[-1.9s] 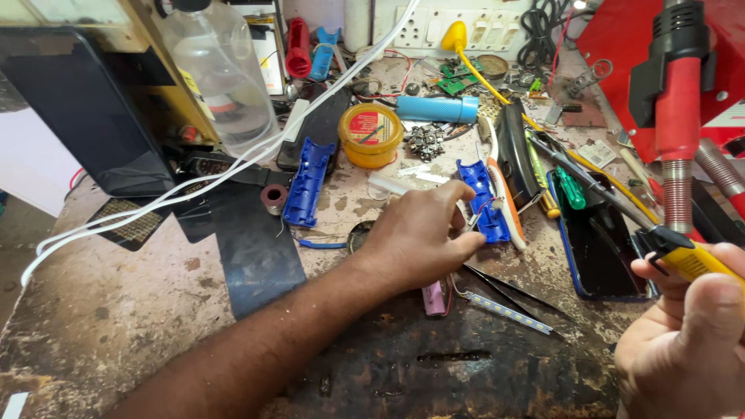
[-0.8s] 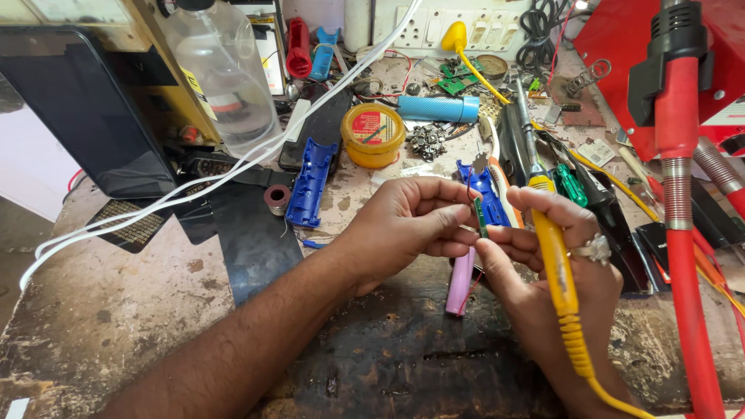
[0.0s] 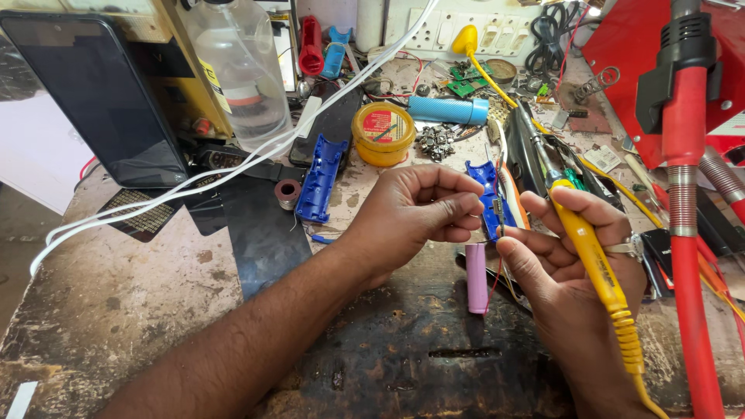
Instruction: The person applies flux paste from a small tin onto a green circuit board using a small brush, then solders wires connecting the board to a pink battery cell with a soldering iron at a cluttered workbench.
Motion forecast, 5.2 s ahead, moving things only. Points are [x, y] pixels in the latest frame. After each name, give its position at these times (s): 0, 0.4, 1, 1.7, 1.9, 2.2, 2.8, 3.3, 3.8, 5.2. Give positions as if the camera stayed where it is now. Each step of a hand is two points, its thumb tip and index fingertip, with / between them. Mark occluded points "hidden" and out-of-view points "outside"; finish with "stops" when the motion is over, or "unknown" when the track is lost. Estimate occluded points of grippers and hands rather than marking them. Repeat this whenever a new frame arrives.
yellow soldering iron: [575, 221] [562, 224] [669, 273] [629, 301] [630, 300] [633, 297] [629, 297] [628, 294] [632, 292] [641, 284]
green circuit board with wired pink battery and LED strip: [498, 216] [485, 219] [465, 217] [463, 216] [463, 217] [459, 220] stops
left hand: [468, 198]/[478, 195] [477, 210]/[484, 183] [451, 203]/[451, 170] [452, 202]/[457, 180] [453, 202]/[461, 186] [451, 203]/[455, 160] [449, 207]/[455, 162] [450, 207]/[455, 159] [451, 206]/[457, 152] [452, 204]/[450, 144]
right hand: [512, 244]/[561, 196] [490, 254]/[546, 198] [699, 301]/[693, 266] [659, 325]/[646, 305] [658, 327]/[643, 309] [670, 321]/[647, 305] [670, 325]/[650, 303] [665, 323]/[649, 301] [668, 313]/[650, 298] [682, 316]/[649, 292]

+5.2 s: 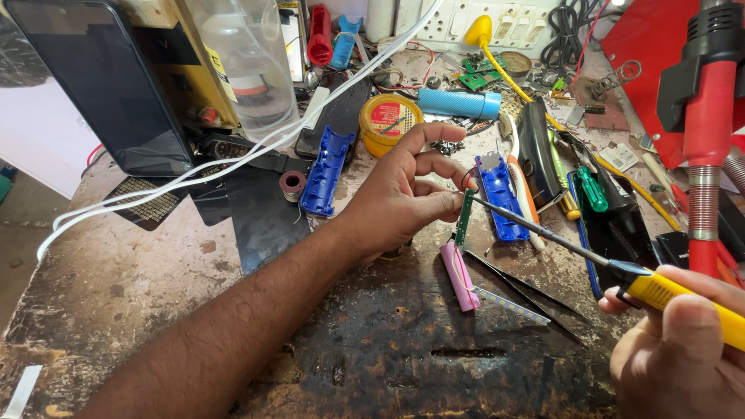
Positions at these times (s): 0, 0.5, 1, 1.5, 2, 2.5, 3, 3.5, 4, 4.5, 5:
left hand: [460, 200]/[460, 139] [459, 201]/[461, 143] [460, 200]/[459, 143] [461, 200]/[460, 143] [462, 200]/[459, 144] [460, 203]/[457, 148] [457, 203]/[452, 150] stops

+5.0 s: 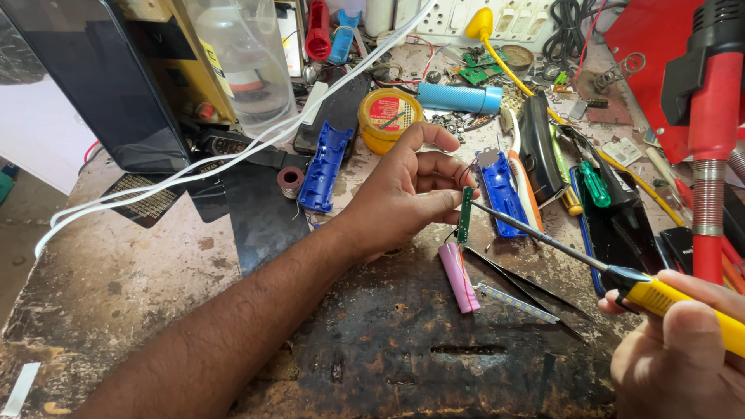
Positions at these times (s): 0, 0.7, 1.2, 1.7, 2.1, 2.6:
yellow soldering iron: [650, 293] [628, 298] [630, 296] [622, 294] [620, 297] [617, 307]
green circuit board with wired pink battery and LED strip: [464, 214] [460, 215] [459, 217] [452, 226] [449, 231] [445, 233]
left hand: [458, 198]/[454, 150] [456, 199]/[453, 156] [455, 203]/[460, 166] [448, 212]/[461, 169] [444, 214]/[453, 176] [439, 222]/[449, 181]
right hand: [693, 330]/[664, 306] [660, 324]/[653, 309] [662, 323]/[654, 307] [652, 308]/[645, 298] [651, 306]/[645, 297] [643, 318]/[644, 304]

